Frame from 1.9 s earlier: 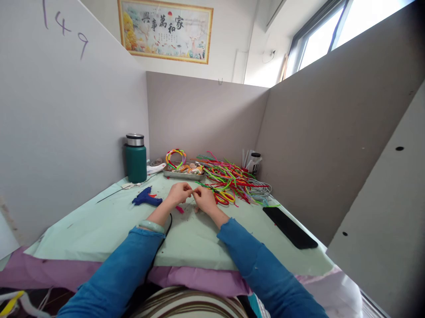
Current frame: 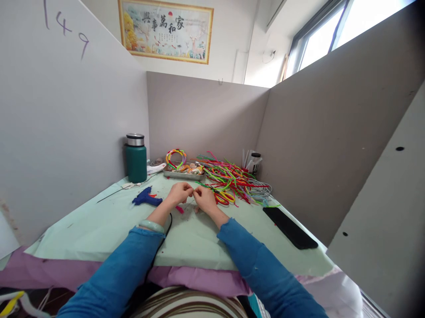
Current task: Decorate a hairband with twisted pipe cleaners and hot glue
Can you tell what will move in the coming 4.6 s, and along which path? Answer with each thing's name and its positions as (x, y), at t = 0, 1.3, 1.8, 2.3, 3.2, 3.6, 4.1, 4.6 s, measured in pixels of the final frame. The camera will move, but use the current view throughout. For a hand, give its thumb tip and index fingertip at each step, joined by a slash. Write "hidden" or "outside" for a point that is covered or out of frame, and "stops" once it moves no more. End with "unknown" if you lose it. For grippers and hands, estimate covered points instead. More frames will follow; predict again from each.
right hand: (194, 192)/(193, 195) (194, 192)/(191, 196) (193, 194)/(191, 197) (193, 194)/(190, 198) (192, 194)/(189, 197) (192, 195)/(189, 199) (192, 200)/(189, 203) (192, 200)/(189, 203)

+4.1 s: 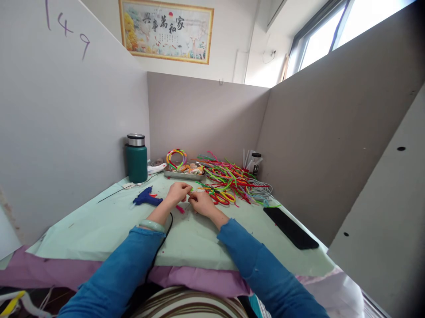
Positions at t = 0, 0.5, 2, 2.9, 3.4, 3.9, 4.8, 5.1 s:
blue hot glue gun: (145, 197) (145, 197) (145, 197) (145, 197) (145, 197) (144, 196) (191, 180) (188, 181)
small green pipe-cleaner ornament: (190, 193) (190, 193) (191, 192) (184, 185) (177, 180) (150, 170) (168, 182) (169, 182)
left hand: (191, 189)/(192, 193) (191, 189)/(191, 193) (191, 189)/(191, 191) (184, 181)/(184, 183) (178, 176)/(177, 178) (151, 169)/(150, 170) (169, 181)/(167, 181) (170, 181)/(168, 182)
right hand: (192, 200)/(190, 203) (192, 200)/(189, 203) (200, 204)/(199, 206) (206, 195)/(205, 196) (202, 194)/(202, 196) (150, 204)/(151, 199) (186, 184)/(185, 187) (184, 184)/(182, 191)

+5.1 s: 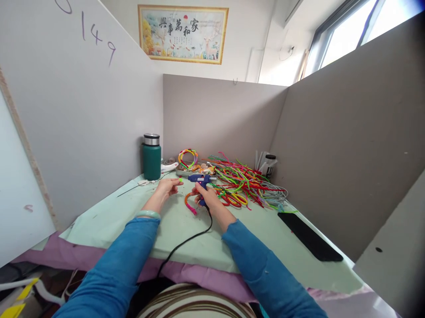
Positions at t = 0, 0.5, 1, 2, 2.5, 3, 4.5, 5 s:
right hand: (196, 183)/(194, 190) (193, 185)/(193, 193) (194, 185)/(193, 194) (192, 186)/(193, 195) stops

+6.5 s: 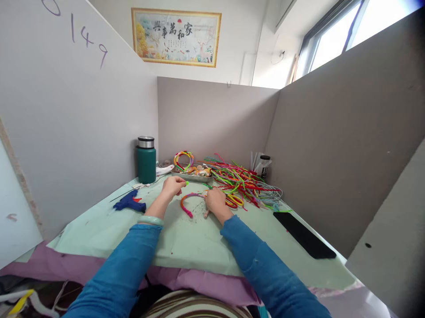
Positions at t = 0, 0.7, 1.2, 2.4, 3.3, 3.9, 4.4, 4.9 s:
multicolored pipe-cleaner hairband: (194, 196) (194, 185) (194, 185) (194, 180) stops
small green pipe-cleaner ornament: (187, 184) (184, 184) (184, 184) (184, 179) (186, 176) (189, 175) hidden hidden
left hand: (187, 185)/(186, 184) (181, 184)/(182, 184) (182, 186)/(184, 186) (184, 182)/(184, 180) (186, 176)/(186, 176) (189, 175)/(188, 177) (192, 177)/(193, 178) (189, 178)/(190, 183)
right hand: (207, 199)/(209, 198) (208, 188)/(210, 189) (208, 187)/(210, 189) (207, 185)/(206, 186) (211, 183)/(209, 185) stops

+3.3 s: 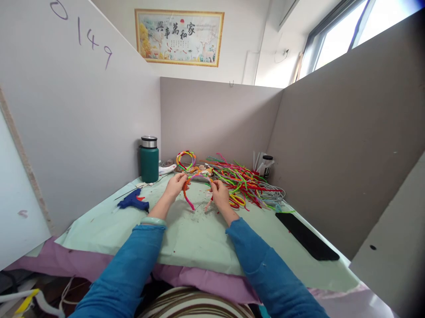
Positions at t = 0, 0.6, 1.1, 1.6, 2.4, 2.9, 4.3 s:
left hand: (188, 175)/(189, 176) (191, 174)/(191, 177) (194, 177)/(195, 178) (192, 177)/(192, 182) (191, 182)/(192, 180) (186, 183)/(188, 183) (194, 179)/(192, 184)
right hand: (213, 183)/(211, 185) (214, 183)/(212, 181) (214, 182)/(213, 182) (212, 184)/(211, 184) (214, 182)/(214, 182) (208, 187)/(208, 190) (199, 184)/(199, 183)

